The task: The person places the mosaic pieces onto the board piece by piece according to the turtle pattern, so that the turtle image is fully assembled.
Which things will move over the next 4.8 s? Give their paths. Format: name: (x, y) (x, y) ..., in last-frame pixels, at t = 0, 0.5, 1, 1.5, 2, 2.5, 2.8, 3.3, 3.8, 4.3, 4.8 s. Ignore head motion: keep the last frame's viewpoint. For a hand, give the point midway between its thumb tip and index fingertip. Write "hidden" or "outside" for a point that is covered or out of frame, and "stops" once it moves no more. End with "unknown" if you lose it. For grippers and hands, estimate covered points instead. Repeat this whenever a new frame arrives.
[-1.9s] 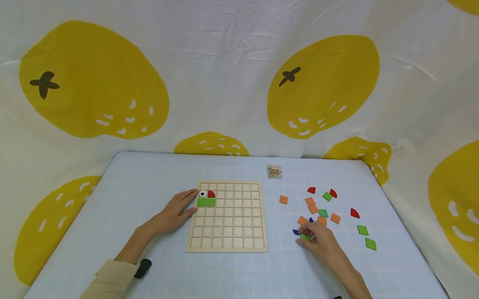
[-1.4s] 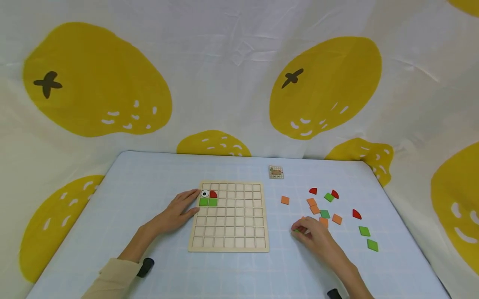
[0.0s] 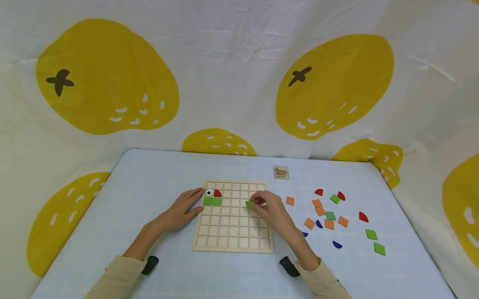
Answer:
green square tile: (249, 204) (232, 202) (219, 206) (215, 210) stops
right hand: (249, 206) (231, 203) (218, 206) (215, 209) (218, 208) (235, 204) (247, 201) (271, 197) (295, 192) (314, 189) (318, 192)

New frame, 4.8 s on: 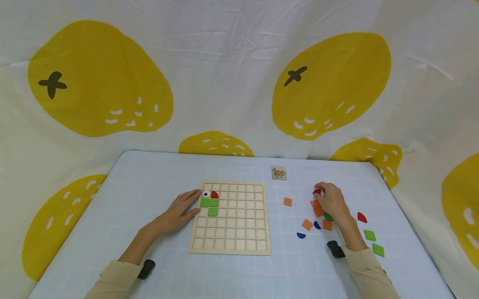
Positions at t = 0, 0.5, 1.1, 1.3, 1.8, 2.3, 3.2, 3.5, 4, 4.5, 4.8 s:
red quarter-circle tile: (317, 192) (317, 193) (299, 190) (291, 191) (272, 193) (250, 199) (222, 210) (215, 216) (210, 223) stops
right hand: (316, 193) (315, 194) (298, 193) (291, 193) (271, 193) (248, 199) (219, 208) (211, 216) (205, 222) stops

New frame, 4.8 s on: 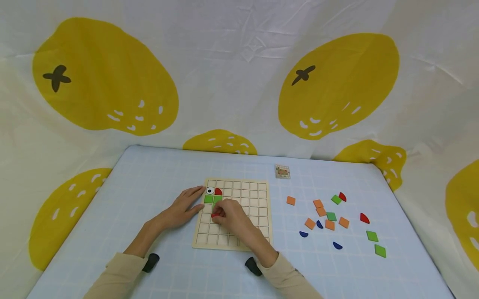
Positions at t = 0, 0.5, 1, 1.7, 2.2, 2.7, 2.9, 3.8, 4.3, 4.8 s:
orange square tile: (318, 203) (318, 203) (318, 203) (318, 203) (318, 203) (318, 203) (318, 203) (315, 202) (297, 197) (278, 196)
right hand: (210, 220) (211, 221) (219, 215) (253, 205) (277, 200) (302, 201) (309, 202) (307, 204) (293, 198) (275, 197)

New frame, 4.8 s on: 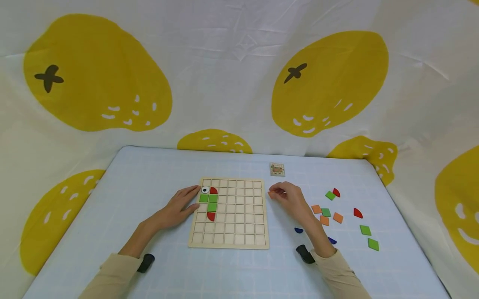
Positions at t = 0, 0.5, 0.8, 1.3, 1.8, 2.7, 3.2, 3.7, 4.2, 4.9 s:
orange square tile: (272, 194) (254, 193) (243, 194) (229, 200) (223, 206) stops
right hand: (270, 195) (251, 194) (242, 196) (228, 201) (221, 206) (220, 208) (237, 203) (261, 196) (279, 195) (283, 199)

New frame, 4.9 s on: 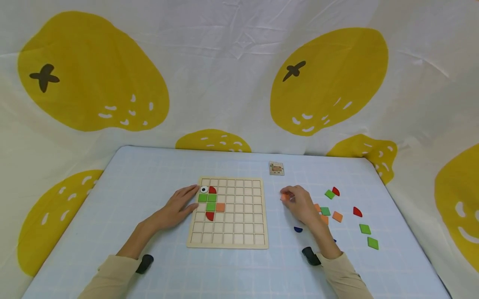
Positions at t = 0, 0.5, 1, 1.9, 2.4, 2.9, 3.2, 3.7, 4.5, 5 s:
orange square tile: (284, 198) (276, 198) (259, 197) (226, 209) (219, 215) stops
right hand: (282, 198) (275, 198) (257, 198) (226, 209) (219, 215) (219, 218) (221, 217) (237, 211) (275, 208) (293, 216)

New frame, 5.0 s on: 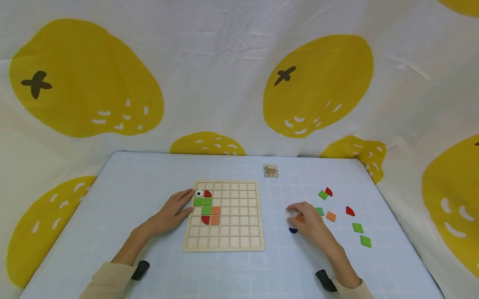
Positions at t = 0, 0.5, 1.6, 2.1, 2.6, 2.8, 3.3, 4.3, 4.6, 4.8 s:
orange square tile: (299, 218) (300, 220) (279, 208) (263, 204) (246, 203) (241, 204) (228, 208) (225, 211) stops
right hand: (288, 217) (293, 222) (275, 210) (260, 205) (244, 205) (238, 205) (227, 209) (226, 211) (232, 210) (238, 210)

